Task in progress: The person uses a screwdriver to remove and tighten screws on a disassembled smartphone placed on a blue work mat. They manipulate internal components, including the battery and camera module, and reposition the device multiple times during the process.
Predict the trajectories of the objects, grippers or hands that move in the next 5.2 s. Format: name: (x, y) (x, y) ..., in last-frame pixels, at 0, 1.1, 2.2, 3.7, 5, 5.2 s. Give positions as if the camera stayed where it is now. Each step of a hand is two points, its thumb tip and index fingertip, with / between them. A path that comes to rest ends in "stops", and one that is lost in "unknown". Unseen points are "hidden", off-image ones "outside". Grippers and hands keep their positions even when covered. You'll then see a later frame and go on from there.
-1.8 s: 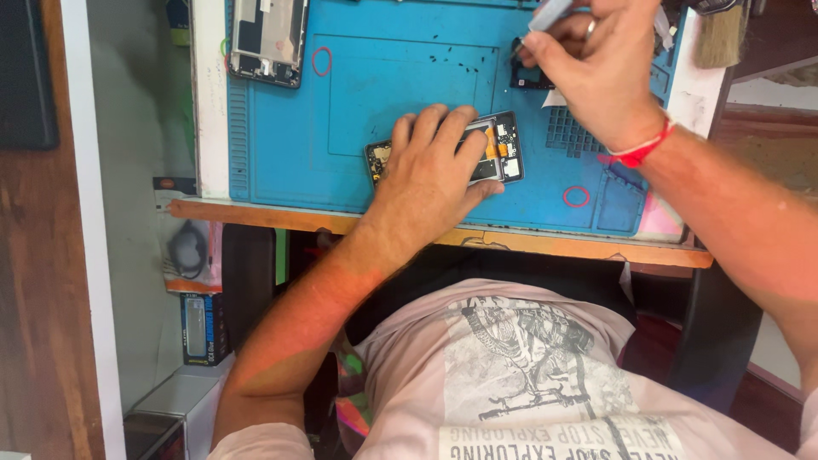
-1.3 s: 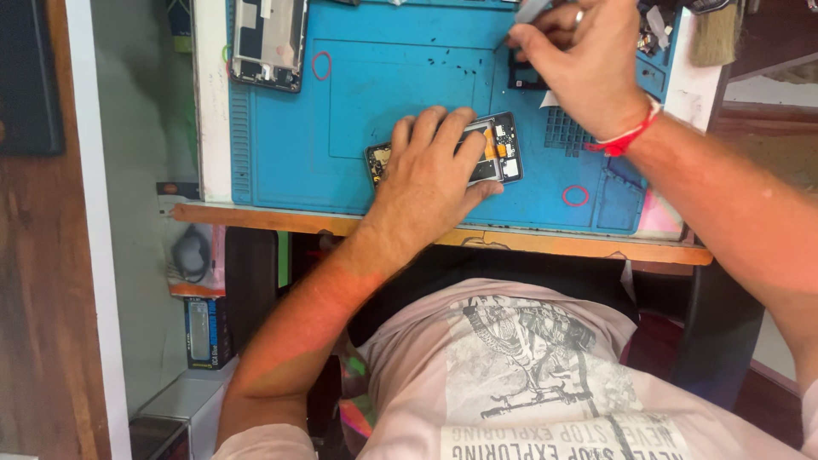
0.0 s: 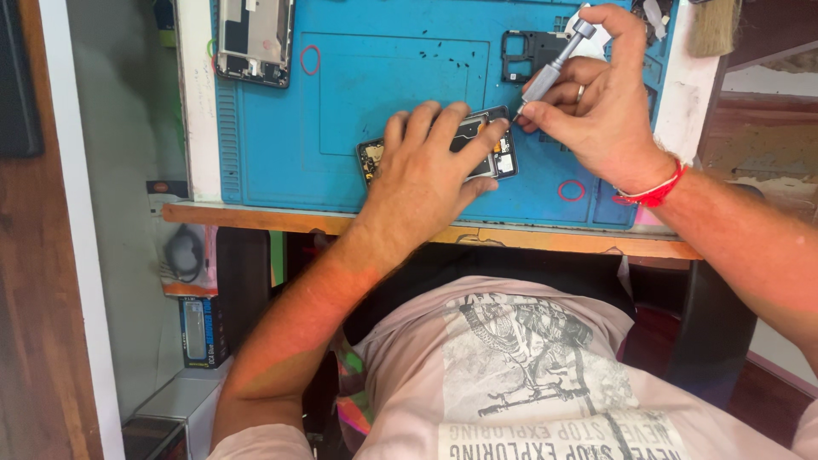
silver precision screwdriver: (547, 77) (556, 71) (554, 80) (534, 122) (534, 117) (538, 99)
left hand: (493, 188)/(501, 125) (495, 188)/(512, 136) (493, 193)/(497, 125) (492, 190)/(497, 123) (489, 192)/(498, 156) (488, 191)/(494, 158)
right hand: (533, 107)/(586, 27) (540, 96)/(599, 18) (537, 110)/(597, 31) (531, 135)/(546, 107) (532, 132)/(554, 94) (526, 133)/(565, 61)

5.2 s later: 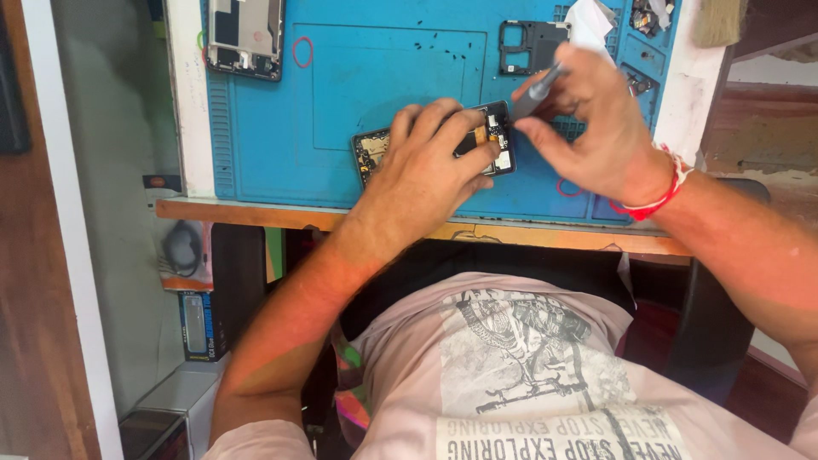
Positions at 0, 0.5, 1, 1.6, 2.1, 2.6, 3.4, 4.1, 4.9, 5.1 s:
silver precision screwdriver: (536, 92) (557, 69) (509, 1) (547, 33) (552, 80) (552, 81) (552, 85) (531, 136) stops
right hand: (523, 127)/(562, 52) (541, 104)/(593, 24) (507, 19)/(512, 14) (543, 55)/outside (536, 116)/(591, 26) (538, 116)/(588, 28) (536, 119)/(594, 34) (523, 147)/(536, 129) (531, 146)/(552, 120) (531, 144)/(548, 121)

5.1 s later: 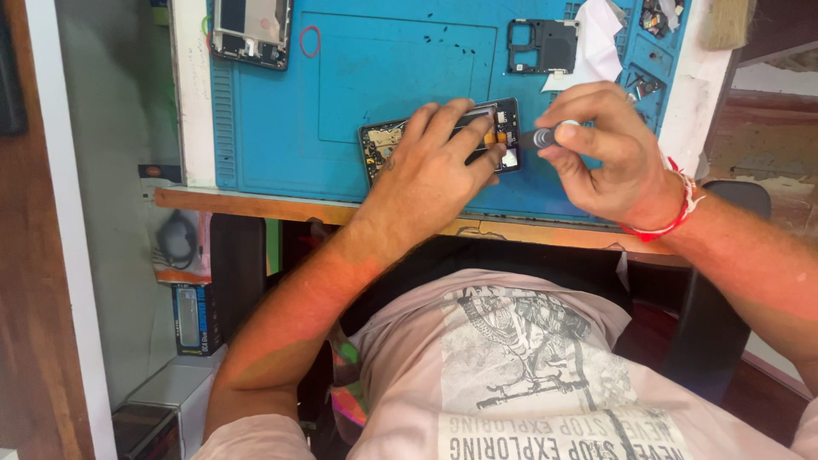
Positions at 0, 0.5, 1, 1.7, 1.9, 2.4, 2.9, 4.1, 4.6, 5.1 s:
silver precision screwdriver: (544, 137) (547, 136) (547, 136) (560, 117) (631, 42) (623, 43) (592, 70) stops
opened smartphone with orange flex cables: (440, 141) (442, 146) (440, 149) (438, 148) (434, 149) (434, 149) (434, 149) (422, 112) (423, 114) (429, 116)
left hand: (491, 184)/(496, 145) (487, 181)/(493, 157) (538, 212)/(502, 154) (533, 210)/(500, 154) (475, 146)/(424, 133) (354, 67)/(329, 76) (332, 78)/(315, 83) (397, 111)/(405, 100) (394, 113)/(406, 102) (412, 122)/(411, 104)
right hand: (537, 146)/(559, 124) (538, 146)/(565, 118) (537, 144)/(566, 112) (557, 128)/(585, 86) (607, 76)/(655, 4) (613, 63)/outside (486, 198)/(450, 124) (498, 82)/(532, 7) unknown

